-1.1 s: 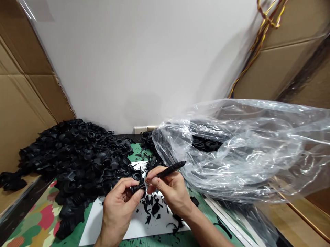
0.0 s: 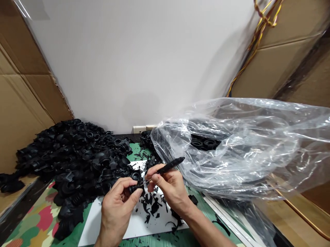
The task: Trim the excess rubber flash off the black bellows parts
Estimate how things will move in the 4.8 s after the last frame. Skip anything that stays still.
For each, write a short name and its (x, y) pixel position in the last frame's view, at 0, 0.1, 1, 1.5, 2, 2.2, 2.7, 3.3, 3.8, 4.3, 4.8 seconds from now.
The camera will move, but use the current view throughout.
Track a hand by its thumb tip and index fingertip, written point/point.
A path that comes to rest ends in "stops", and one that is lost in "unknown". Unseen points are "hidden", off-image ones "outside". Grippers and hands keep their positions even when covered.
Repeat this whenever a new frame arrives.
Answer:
black rubber bellows part: (134, 188) (135, 188) (139, 190) (135, 188) (138, 183) (137, 184) (137, 184) (137, 184) (134, 183) (138, 181) (136, 185)
black pen-shaped trimming tool: (167, 167) (167, 169) (177, 166) (150, 174) (154, 173) stops
left hand: (138, 188)/(137, 184) (138, 188)/(137, 185) (143, 191)/(141, 185) (140, 189)/(136, 183) (140, 187)/(135, 176) (140, 188)/(135, 177) (140, 188)/(135, 178) (140, 188)/(135, 178) (130, 178)/(128, 180) (143, 187)/(135, 176) (140, 188)/(136, 178)
right hand: (152, 173)/(149, 175) (151, 176)/(147, 178) (162, 164)/(158, 165) (139, 185)/(145, 190) (142, 180)/(148, 188) (142, 180)/(148, 187) (141, 179)/(148, 188) (141, 179)/(147, 187) (137, 192)/(140, 186) (142, 179)/(143, 185) (142, 179)/(146, 187)

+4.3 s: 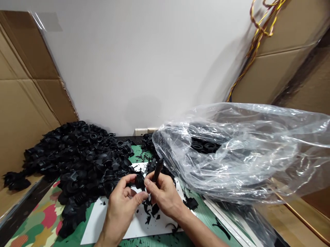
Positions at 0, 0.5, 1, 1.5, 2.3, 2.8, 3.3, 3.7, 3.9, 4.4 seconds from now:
black rubber bellows part: (140, 182) (139, 185) (136, 187) (138, 189) (141, 193) (139, 191) (137, 193) stops
black pen-shaped trimming tool: (156, 174) (155, 175) (161, 171) (165, 173) (177, 169) (169, 174) (164, 179) (156, 176) (167, 171) (164, 178)
left hand: (144, 187)/(137, 177) (142, 188)/(138, 178) (141, 189)/(137, 182) (142, 192)/(139, 186) (146, 196)/(144, 191) (144, 193)/(141, 188) (146, 192)/(143, 190) (141, 189)/(139, 187) (141, 191)/(140, 188) (146, 190)/(142, 189)
right hand: (144, 180)/(145, 185) (144, 179)/(148, 187) (149, 176)/(147, 180) (151, 180)/(149, 179) (161, 167)/(160, 168) (153, 181)/(149, 183) (147, 186)/(145, 187) (147, 184)/(145, 194) (152, 177)/(151, 183) (146, 186)/(144, 188)

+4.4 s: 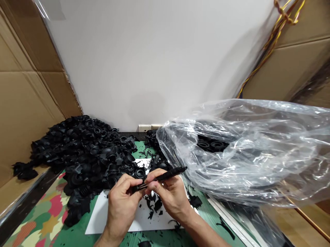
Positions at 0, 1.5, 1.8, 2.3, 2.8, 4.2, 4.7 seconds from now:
black rubber bellows part: (138, 187) (140, 186) (137, 189) (137, 189) (143, 190) (142, 183) (142, 181)
black pen-shaped trimming tool: (168, 175) (176, 172) (169, 179) (167, 181) (178, 171) (154, 173) (155, 171)
left hand: (148, 186)/(145, 184) (146, 187)/(142, 185) (149, 189)/(143, 188) (151, 188)/(145, 187) (149, 190)/(146, 190) (147, 185)/(142, 178) (147, 186)/(142, 177)
right hand: (150, 182)/(147, 183) (159, 177)/(154, 176) (151, 188)/(147, 185) (150, 188)/(146, 187) (164, 167)/(161, 169) (144, 182)/(150, 186) (145, 180)/(150, 184)

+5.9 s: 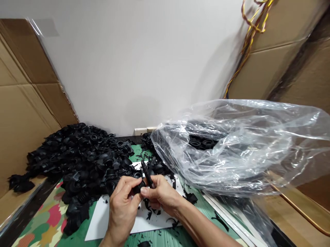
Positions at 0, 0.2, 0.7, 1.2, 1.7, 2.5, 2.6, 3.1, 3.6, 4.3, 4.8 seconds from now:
black pen-shaped trimming tool: (147, 176) (150, 176) (151, 176) (149, 176) (150, 176) (151, 178) (151, 176) (153, 175) stops
left hand: (140, 189)/(143, 182) (141, 188)/(143, 178) (138, 184)/(143, 185) (140, 183)/(138, 186) (138, 186)/(141, 190) (139, 184)/(142, 194) (133, 178)/(136, 187) (140, 188)/(141, 184) (138, 183)/(141, 188) (131, 181)/(135, 187) (137, 183)/(140, 188)
right hand: (138, 192)/(144, 189) (141, 190)/(148, 187) (141, 185)/(149, 187) (138, 187)/(147, 189) (140, 187)/(151, 188) (138, 186)/(149, 189) (140, 185)/(150, 186) (148, 183)/(153, 185) (143, 186)/(151, 186) stops

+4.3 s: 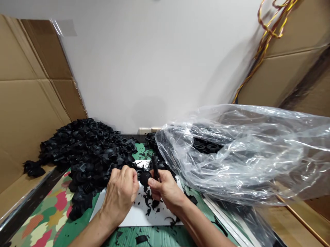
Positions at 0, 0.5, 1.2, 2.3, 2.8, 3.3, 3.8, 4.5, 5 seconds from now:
black pen-shaped trimming tool: (156, 172) (155, 170) (154, 172) (155, 171) (160, 167) (157, 167) (175, 159) (169, 170) (167, 171)
left hand: (134, 175)/(137, 181) (139, 178)/(142, 182) (134, 174)/(136, 183) (142, 175)/(144, 186) (133, 165)/(134, 174) (146, 177)/(145, 168) (146, 181)/(143, 175) (145, 182)/(143, 175) (144, 182)/(142, 175)
right hand: (145, 179)/(152, 180) (144, 178)/(153, 180) (144, 181)/(151, 180) (144, 180)/(152, 180) (149, 173)/(157, 176) (148, 171)/(152, 177) (163, 160)/(158, 164) (151, 174)/(150, 174) (149, 174)/(148, 175)

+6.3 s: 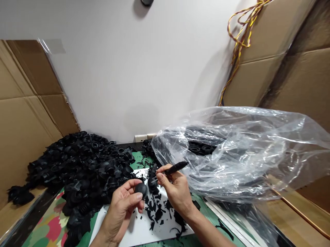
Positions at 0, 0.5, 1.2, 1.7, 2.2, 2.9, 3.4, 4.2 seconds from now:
black rubber bellows part: (141, 190) (142, 191) (141, 193) (143, 194) (140, 192) (137, 192) (138, 190) (154, 180)
black pen-shaped trimming tool: (172, 169) (170, 177) (168, 183) (182, 176) (173, 171) (165, 173) (165, 172) (165, 169)
left hand: (143, 193)/(140, 183) (145, 194)/(143, 185) (144, 195)/(142, 185) (145, 199)/(143, 186) (144, 195)/(141, 185) (139, 193)/(137, 185) (138, 187)/(136, 184) (139, 168)/(140, 176)
right hand: (158, 172)/(157, 174) (153, 184)/(151, 184) (151, 187)/(148, 191) (167, 171)/(164, 174) (160, 173)/(160, 175) (155, 177)/(156, 183) (153, 178)/(154, 183) (155, 176)/(164, 179)

